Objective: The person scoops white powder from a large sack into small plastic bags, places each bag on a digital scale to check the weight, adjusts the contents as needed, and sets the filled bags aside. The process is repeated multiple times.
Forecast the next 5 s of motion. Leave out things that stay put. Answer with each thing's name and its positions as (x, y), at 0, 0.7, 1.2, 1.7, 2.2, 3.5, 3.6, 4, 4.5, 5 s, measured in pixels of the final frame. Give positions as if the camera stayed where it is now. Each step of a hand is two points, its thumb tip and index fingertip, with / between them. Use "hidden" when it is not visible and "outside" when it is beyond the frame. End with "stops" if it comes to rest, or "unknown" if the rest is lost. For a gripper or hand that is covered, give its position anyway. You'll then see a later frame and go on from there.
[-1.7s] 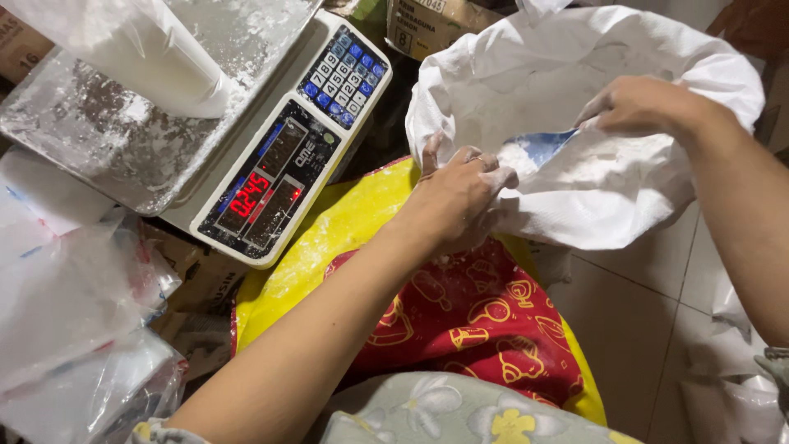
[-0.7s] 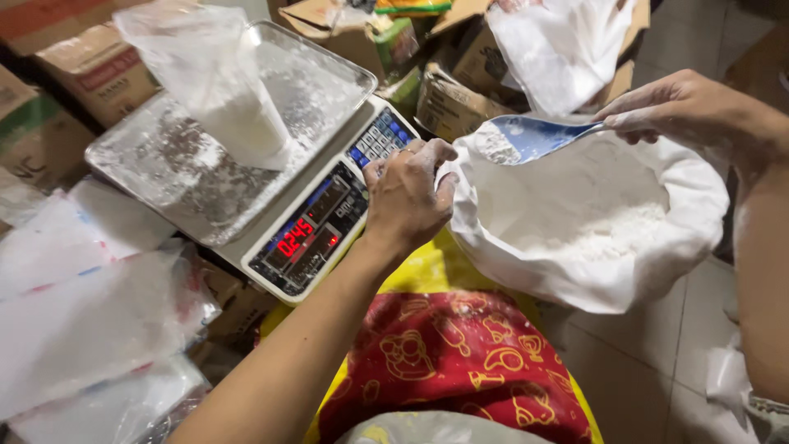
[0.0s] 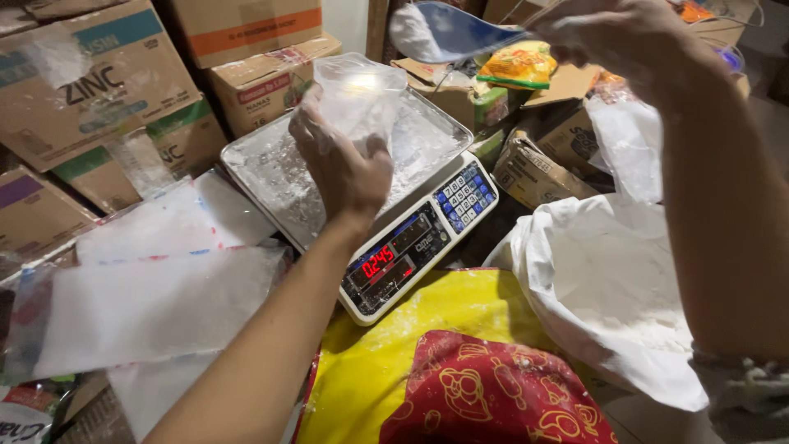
blue plastic scoop: (454, 33) (397, 51) (414, 41) (431, 41) (433, 40) (424, 51) (411, 50) (383, 59) (402, 50) (435, 80)
left hand: (375, 131)/(321, 91) (357, 133)/(307, 91) (300, 133)/(285, 111) (308, 139)/(293, 118) (313, 136)/(300, 120) (319, 147)/(309, 126) (321, 147)/(311, 125) (323, 147)/(312, 125) (323, 149)/(312, 130) (343, 169)/(327, 150)
right hand: (555, 41)/(541, 34) (478, 39)/(468, 32) (494, 43)/(486, 34) (511, 45)/(499, 38) (514, 46)/(503, 36) (502, 53)/(491, 43) (492, 50)/(482, 38) (459, 54)/(445, 43) (468, 64)/(457, 40) (499, 132)/(488, 122)

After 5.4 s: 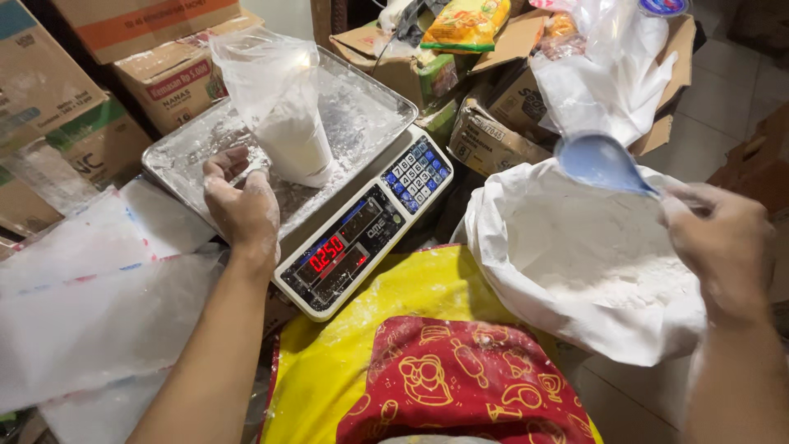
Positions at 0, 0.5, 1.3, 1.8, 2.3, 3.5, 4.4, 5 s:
blue plastic scoop: (604, 166) (542, 269) stops
small clear bag of white powder: (281, 111) (281, 111) (305, 116) (293, 78) (291, 109) (300, 153) (299, 171) (297, 186)
left hand: (259, 172)/(245, 155) (261, 163)/(254, 151) (269, 61)/(257, 74) outside/(242, 5) (234, 29)/(235, 38) (318, 101)/(321, 96) (301, 75)/(311, 85) (303, 94)/(325, 111)
right hand: (664, 205)/(667, 192) (637, 240)/(641, 218) (325, 59)/(328, 69) outside (323, 84)/(320, 28) (320, 16)/(318, 34) (299, 41)/(257, 35) (324, 48)/(296, 52)

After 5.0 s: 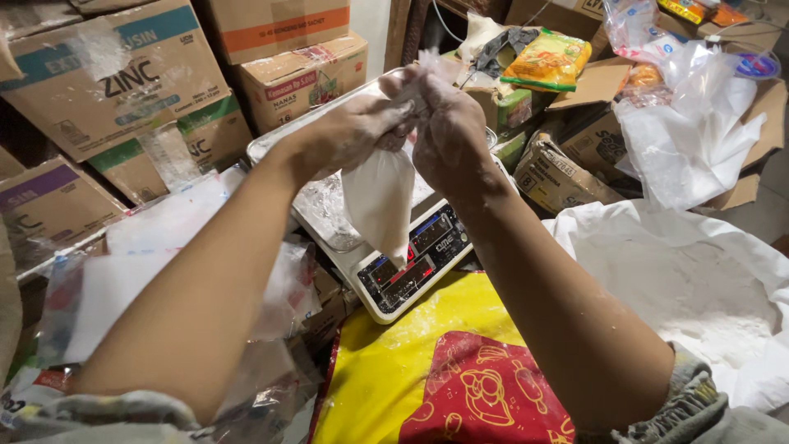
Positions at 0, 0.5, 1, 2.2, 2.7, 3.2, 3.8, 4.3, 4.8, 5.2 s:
small clear bag of white powder: (380, 191) (380, 287) hidden (715, 118) (478, 215) (444, 314) (464, 285) (442, 305) (441, 294) (444, 302)
left hand: (402, 110)/(416, 128) (435, 227)/(451, 224) (456, 317)/(454, 333) (517, 71)/(523, 66) (464, 177)/(473, 164) (452, 258)/(458, 254) (449, 283)/(451, 261) (440, 253)/(428, 224) (440, 256)/(442, 248) (449, 259)/(443, 257)
right hand: (430, 72)/(403, 73) (526, 145)/(524, 176) (581, 208)/(572, 212) (614, 53)/(606, 59) (504, 177)/(494, 190) (474, 241)/(458, 240) (451, 275)/(455, 264) (449, 262)/(470, 255) (466, 264)/(480, 237) (459, 272)/(456, 261)

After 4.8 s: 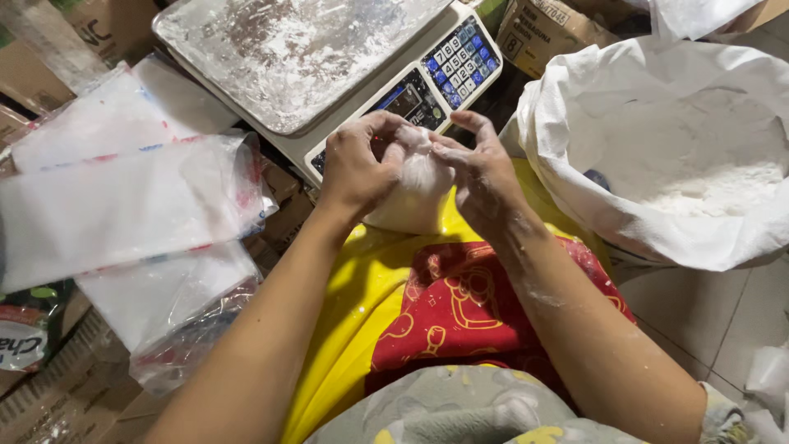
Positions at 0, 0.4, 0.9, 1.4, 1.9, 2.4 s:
small clear bag of white powder: (414, 185) (416, 192) (410, 204) (414, 194) (418, 192) (425, 187)
left hand: (407, 139)/(410, 130) (417, 141)/(411, 139) (421, 127)/(414, 125) (411, 151)/(423, 131) (408, 166)/(421, 152) (416, 158)/(425, 151)
right hand: (441, 147)/(456, 116) (431, 156)/(427, 143) (421, 156)/(424, 157) (423, 130)/(422, 155) (435, 121)/(430, 161) (445, 124)/(438, 153)

